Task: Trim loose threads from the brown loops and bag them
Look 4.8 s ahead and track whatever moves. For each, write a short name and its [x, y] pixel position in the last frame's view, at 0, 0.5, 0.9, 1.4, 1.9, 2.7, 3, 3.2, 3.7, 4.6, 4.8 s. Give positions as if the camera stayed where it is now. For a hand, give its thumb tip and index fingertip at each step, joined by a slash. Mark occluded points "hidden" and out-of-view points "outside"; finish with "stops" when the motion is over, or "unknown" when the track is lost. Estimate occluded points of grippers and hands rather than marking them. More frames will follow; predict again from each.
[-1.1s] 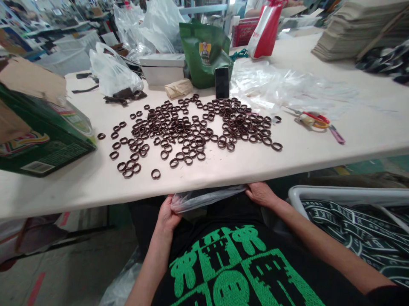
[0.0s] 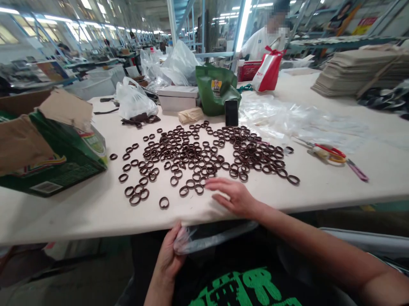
clear plastic bag: [208, 238] [200, 240] [194, 243] [201, 240] [194, 242] [198, 244] [200, 246] [200, 241] [199, 243] [190, 246] [188, 247]
brown loop: hidden hidden hidden hidden [201, 190] [206, 198] stops
brown loop: [211, 188] [205, 197] hidden hidden hidden hidden hidden hidden hidden hidden hidden
right hand: [213, 199]/[205, 193] [205, 211]/[199, 206] [209, 246]/[199, 246] [194, 197]/[189, 182] [193, 220]/[191, 217] [235, 205]/[231, 194] [274, 158]/[275, 154] [245, 163]/[246, 158] [213, 191]/[210, 179] [206, 253]/[194, 253] [187, 232]/[179, 226]

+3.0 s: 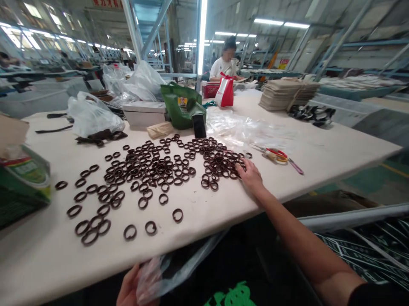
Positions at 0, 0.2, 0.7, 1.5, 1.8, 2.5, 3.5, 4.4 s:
clear plastic bag: [176, 270] [175, 264] [174, 268] [161, 276] [160, 277] [161, 279] [176, 268] [174, 269]
right hand: [236, 163]/[237, 159] [214, 171]/[215, 165] [183, 205]/[180, 192] [179, 279]/[165, 283] [156, 260]/[145, 255] [162, 268]/[154, 263] [193, 155]/[196, 150] [189, 194]/[182, 187]

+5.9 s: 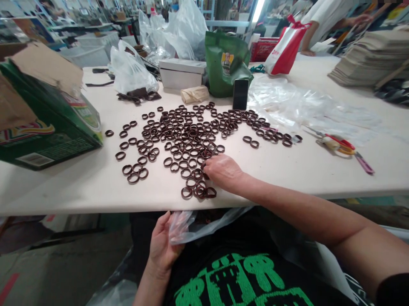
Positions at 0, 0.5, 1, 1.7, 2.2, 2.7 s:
clear plastic bag: [201, 224] [201, 226] [198, 223] [193, 226] stops
brown loop: [206, 173] [222, 179] [222, 178] [201, 220] hidden hidden
left hand: [172, 214]/[179, 210] [173, 214]/[180, 211] [169, 213]/[180, 209] [172, 215]/[180, 209] [179, 217]/[175, 217] [179, 215]/[175, 215]
right hand: [210, 171]/[211, 175] [221, 171]/[220, 173] [227, 172]/[223, 163] [208, 223]/[201, 218] unknown

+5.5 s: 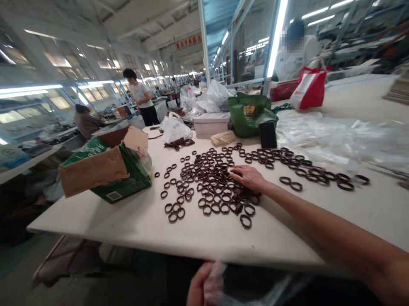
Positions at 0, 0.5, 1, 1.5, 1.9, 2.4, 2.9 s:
clear plastic bag: hidden [247, 291] [234, 289] [233, 289] [231, 289] [243, 292] [242, 289]
bunch of brown loops: [238, 207] [238, 207] [238, 253] hidden hidden hidden hidden
right hand: [230, 175]/[230, 174] [253, 196]/[247, 187] [250, 264]/[242, 244] [236, 269]/[227, 250] [232, 273]/[228, 258] [219, 229]/[215, 228] [218, 228]/[216, 231]

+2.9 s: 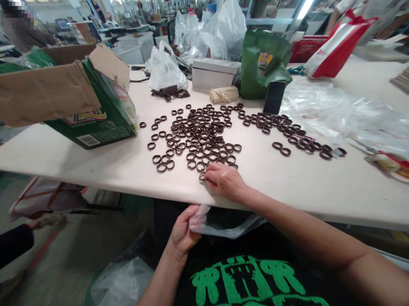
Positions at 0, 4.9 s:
right hand: [208, 180]/[207, 182] [279, 122]/[278, 119]

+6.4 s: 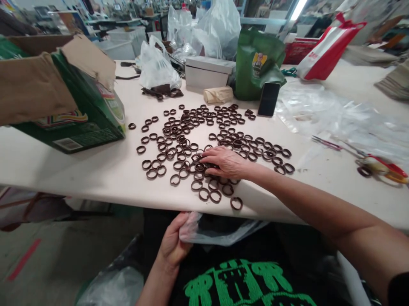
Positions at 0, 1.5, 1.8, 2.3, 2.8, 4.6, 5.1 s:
clear plastic bag: [217, 230] [198, 225] [203, 224] [197, 223] [198, 226] hidden hidden
brown loop: [236, 203] [236, 203] [236, 203] [214, 206] hidden hidden hidden
left hand: [190, 216]/[189, 211] [185, 219]/[184, 204] [182, 220]/[183, 203] stops
right hand: [205, 171]/[200, 164] [215, 237]/[207, 233] [239, 208]/[233, 196] [217, 223]/[209, 216] [220, 227]/[208, 219] unknown

